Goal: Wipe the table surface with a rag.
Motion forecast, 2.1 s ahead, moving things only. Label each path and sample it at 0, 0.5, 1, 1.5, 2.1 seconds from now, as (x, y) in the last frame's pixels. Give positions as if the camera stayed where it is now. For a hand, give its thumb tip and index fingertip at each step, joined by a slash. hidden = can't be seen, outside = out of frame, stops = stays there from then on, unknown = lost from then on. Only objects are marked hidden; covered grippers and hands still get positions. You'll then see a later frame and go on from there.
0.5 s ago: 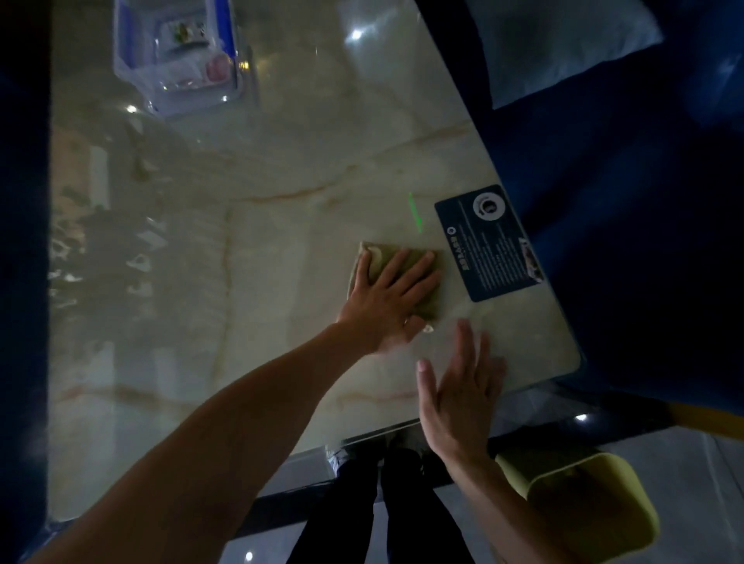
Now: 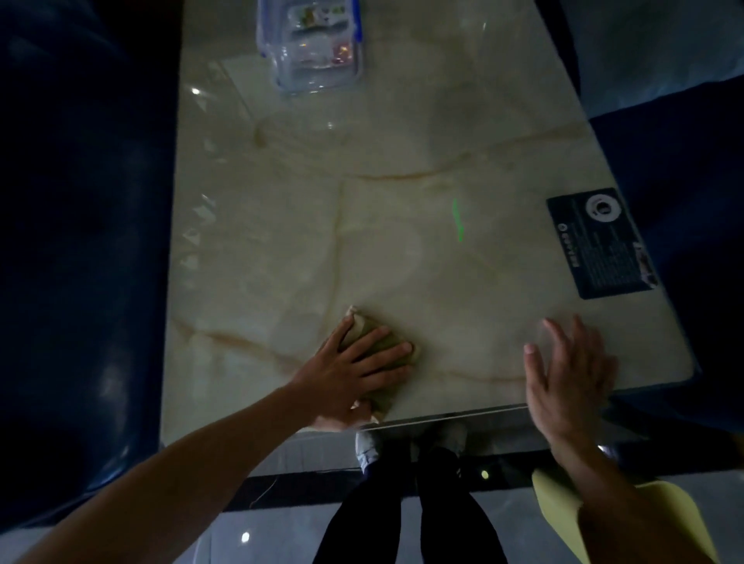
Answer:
folded olive-green rag: (374, 361) (193, 351) (409, 344) (398, 364) (389, 351)
left hand: (367, 408)/(399, 363) (231, 362)/(214, 320) (465, 357)/(440, 311) (416, 408)/(436, 360) (397, 382)/(389, 335)
right hand: (533, 345)/(551, 323) (510, 349)/(543, 323) (514, 350)/(538, 327) (529, 349)/(542, 320) (515, 359)/(525, 340)

